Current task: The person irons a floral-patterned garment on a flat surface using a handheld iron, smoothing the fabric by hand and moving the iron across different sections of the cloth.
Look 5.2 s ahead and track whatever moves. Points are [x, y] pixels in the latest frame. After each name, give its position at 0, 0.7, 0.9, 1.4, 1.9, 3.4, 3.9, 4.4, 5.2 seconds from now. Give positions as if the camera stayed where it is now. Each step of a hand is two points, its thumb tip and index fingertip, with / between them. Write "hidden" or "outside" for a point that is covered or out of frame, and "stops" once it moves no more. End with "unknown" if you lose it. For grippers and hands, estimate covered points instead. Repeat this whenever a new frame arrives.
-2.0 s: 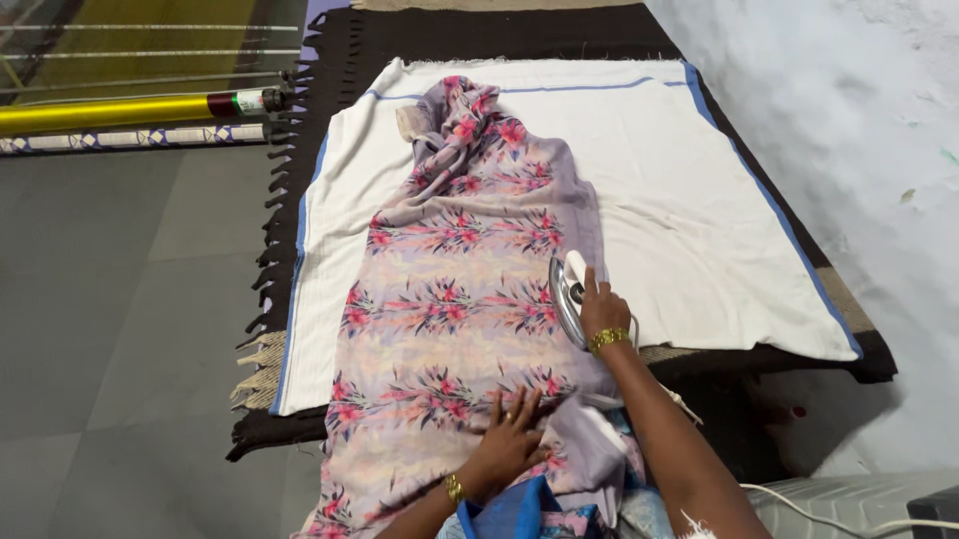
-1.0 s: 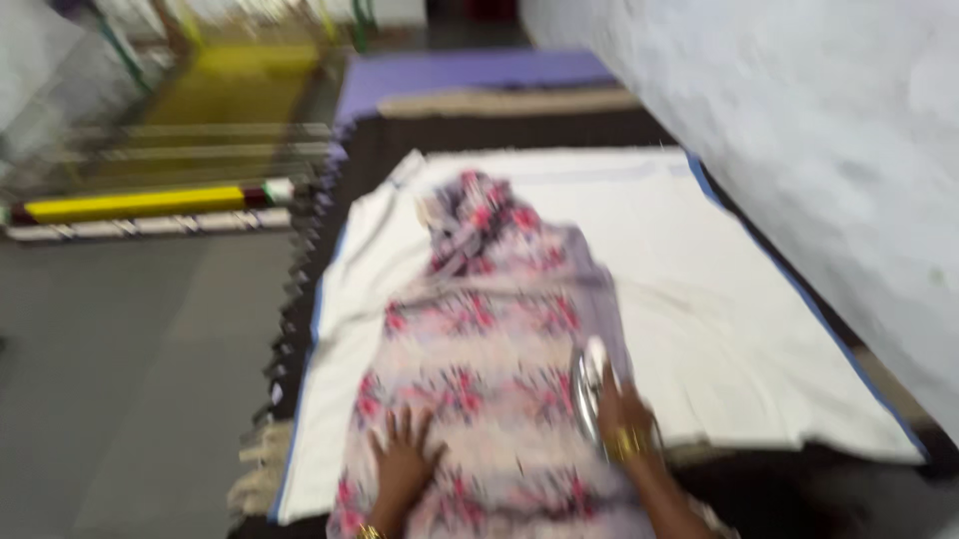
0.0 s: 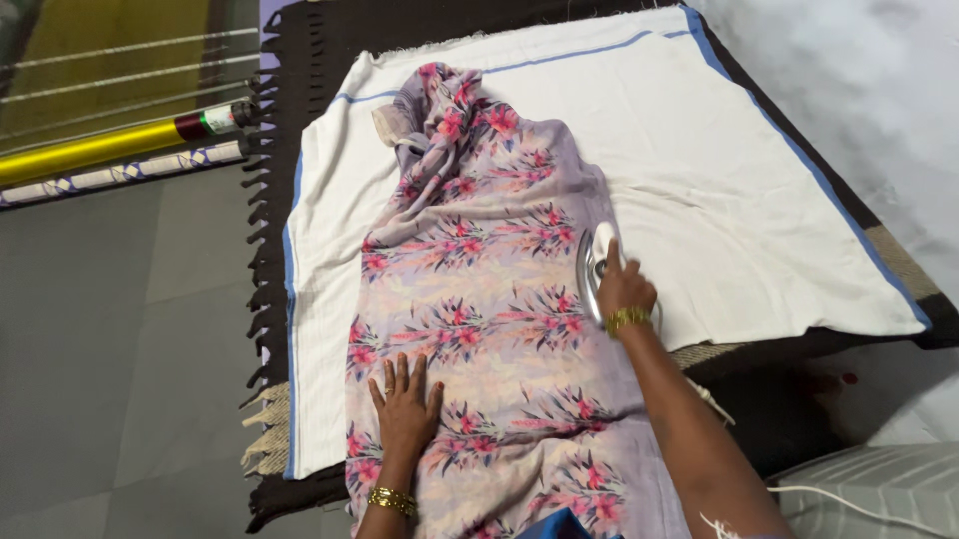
white electric iron: [601, 271] [581, 325] [580, 269] [544, 312] [528, 266] [406, 349] [491, 255] [618, 326] [686, 267]
left hand: [439, 385]/[418, 353] [439, 384]/[420, 352] [439, 383]/[420, 351] [440, 382]/[421, 352] [441, 383]/[423, 353] [424, 375]/[385, 344] [430, 372]/[405, 351] [428, 380]/[404, 356] [397, 364]/[367, 351]
right hand: [605, 274]/[614, 241] [592, 327]/[595, 295] [588, 268]/[591, 239] [551, 313]/[553, 283] [532, 265]/[535, 237] [428, 350]/[403, 322] [503, 262]/[496, 226] [629, 328]/[633, 296] [686, 261]/[699, 240]

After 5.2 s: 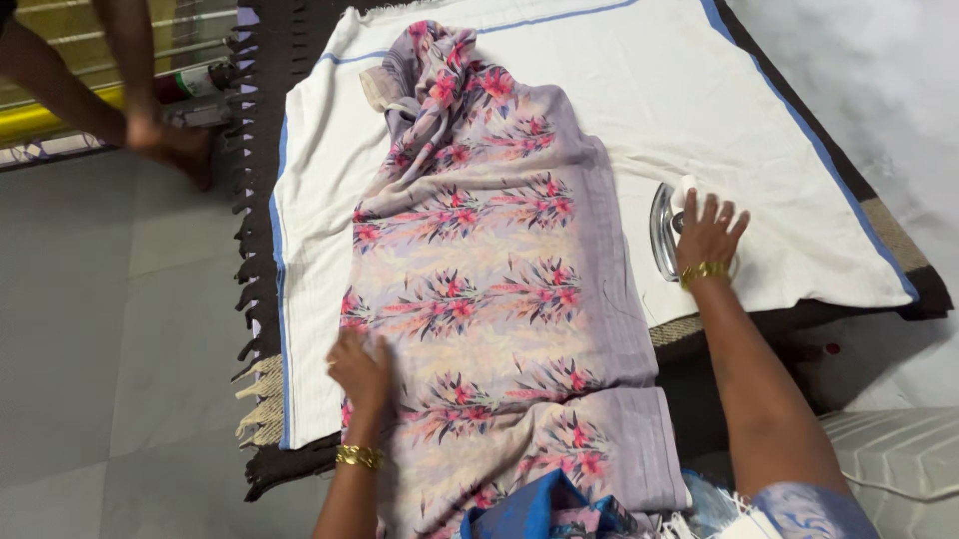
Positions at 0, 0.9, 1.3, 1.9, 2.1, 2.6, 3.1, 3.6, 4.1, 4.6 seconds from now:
lilac floral garment: [482, 287] [488, 316] [502, 353] [497, 309] [456, 295] [453, 271] [433, 302] [464, 235] [467, 254] [485, 276]
left hand: [384, 339]/[353, 327] [342, 371]/[326, 347] [365, 534]/[370, 514] [416, 306]/[414, 296] [330, 300]/[327, 306] [434, 186]/[421, 168] [308, 285]/[317, 298] [388, 122]/[348, 88] [334, 260]/[327, 267] [364, 310]/[332, 302]
right hand: [675, 224]/[689, 202] [619, 320]/[633, 283] [680, 470]/[653, 435] [543, 305]/[539, 287] [511, 216]/[518, 193] [499, 169]/[502, 174] [617, 211]/[611, 211] [573, 136]/[584, 110] [576, 269]/[583, 240] [641, 254]/[654, 229]

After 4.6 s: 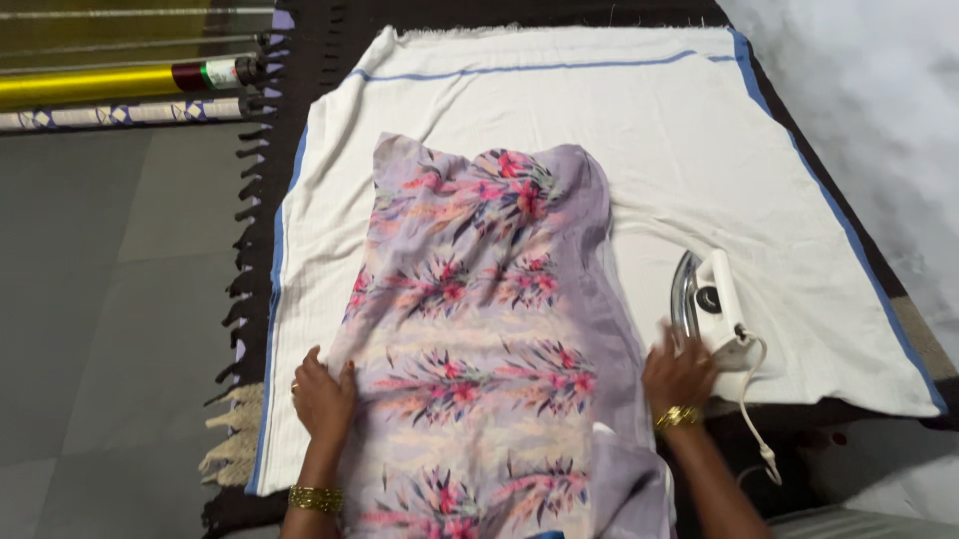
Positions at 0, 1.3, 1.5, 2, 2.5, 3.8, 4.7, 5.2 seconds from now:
white electric iron: [709, 308] [630, 315] [616, 379] [623, 300] [584, 394] [487, 413] [422, 351] [528, 364]
lilac floral garment: [487, 344] [495, 373] [495, 373] [496, 376] [507, 386] [525, 364] [525, 366] [503, 387]
left hand: [351, 366]/[317, 353] [408, 401]/[391, 371] [368, 403]/[333, 389] [348, 402]/[336, 402] [338, 406]/[327, 394] [361, 348]/[336, 335] [356, 397]/[349, 386] [369, 405]/[359, 388]
right hand: [660, 348]/[678, 324] [633, 310]/[647, 271] [624, 373]/[635, 338] [625, 288]/[637, 255] [591, 387]/[586, 344] [497, 411]/[480, 374] [421, 353]/[412, 316] [531, 358]/[537, 317]

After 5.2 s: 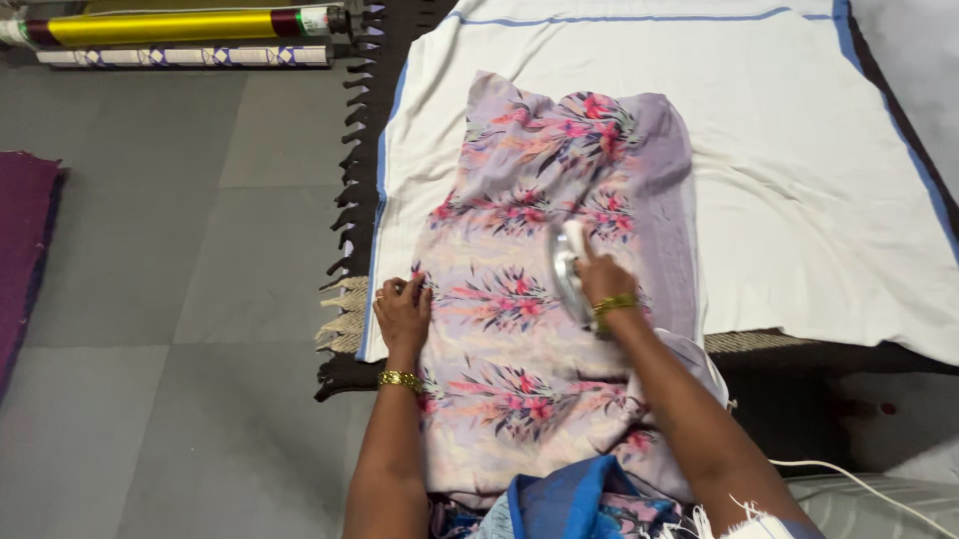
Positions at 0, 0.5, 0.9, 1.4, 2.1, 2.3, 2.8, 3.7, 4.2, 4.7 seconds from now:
white electric iron: [572, 273] [666, 310] [670, 231] [643, 262] [627, 217] [636, 266] [685, 214] [544, 283] [609, 284] [643, 289]
lilac floral garment: [547, 292] [541, 282] [541, 282] [541, 282] [541, 282] [541, 282] [541, 282] [541, 282] [541, 282] [561, 273]
left hand: [429, 293]/[421, 278] [438, 304]/[407, 278] [435, 299]/[406, 276] [434, 297]/[406, 274] [436, 290]/[407, 268] [434, 290]/[405, 269] [436, 289]/[407, 266] [435, 293]/[410, 273] [437, 296]/[401, 280] [426, 297]/[416, 292]
right hand: [576, 265]/[585, 228] [678, 311]/[681, 273] [679, 220]/[687, 187] [648, 255]/[646, 225] [632, 203]/[642, 172] [643, 258]/[649, 222] [690, 204]/[704, 172] [544, 278]/[547, 247] [613, 274]/[620, 245] [654, 276]/[663, 262]

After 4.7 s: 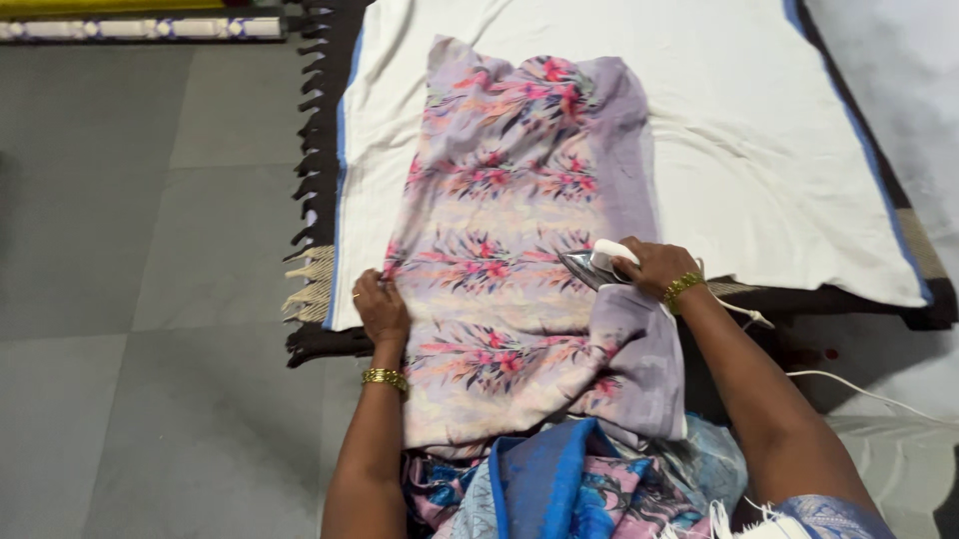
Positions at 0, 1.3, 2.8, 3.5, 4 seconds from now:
white electric iron: [607, 268] [598, 258] [420, 297] [556, 217] [618, 278]
left hand: [389, 282]/[378, 277] [397, 285]/[398, 268] [386, 292]/[363, 265] [401, 288]/[386, 271] [391, 285]/[376, 269]
right hand: [617, 254]/[627, 240] [593, 237]/[618, 238] [413, 292]/[433, 270] [552, 193]/[575, 195] [625, 259]/[652, 260]

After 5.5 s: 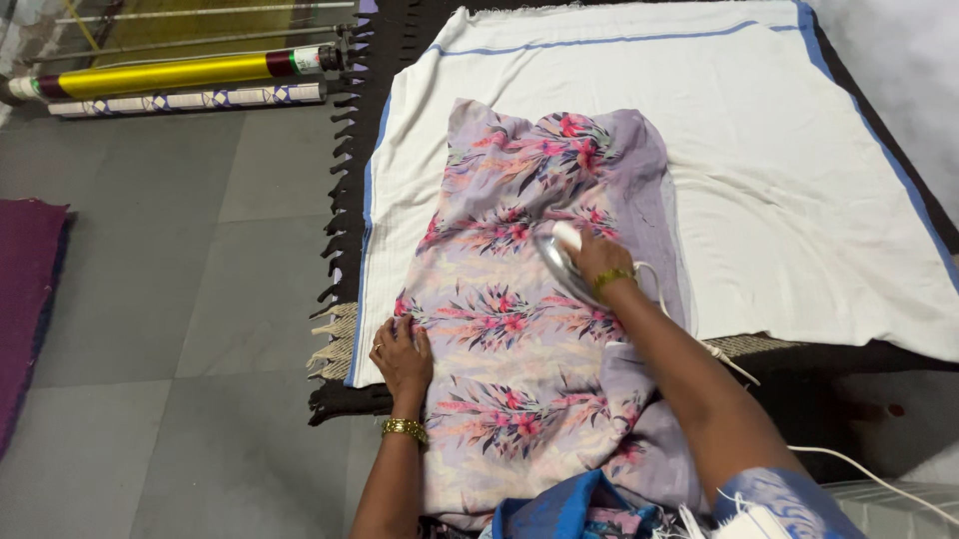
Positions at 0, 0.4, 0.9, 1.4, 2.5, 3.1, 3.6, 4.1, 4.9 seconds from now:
white electric iron: [568, 260] [575, 316] [571, 262] [715, 285] [782, 296] stops
lilac floral garment: [532, 307] [540, 306] [533, 305] [537, 310] [575, 380] [577, 336] [541, 340] [574, 392] [545, 267]
left hand: [422, 330]/[407, 316] [424, 329]/[410, 315] [420, 324]/[406, 311] [415, 326]/[386, 315] [407, 515]/[397, 512] [483, 280]/[448, 265] [429, 263]/[388, 256] [343, 408]/[355, 385] [463, 158]/[428, 128]
right hand: [565, 245]/[587, 241] [570, 305]/[593, 292] [569, 245]/[594, 242] [711, 261]/[743, 266] outside/[736, 517] [657, 258]/[689, 228] [588, 231]/[619, 211] [780, 426]/[766, 404] [666, 215]/[675, 187]

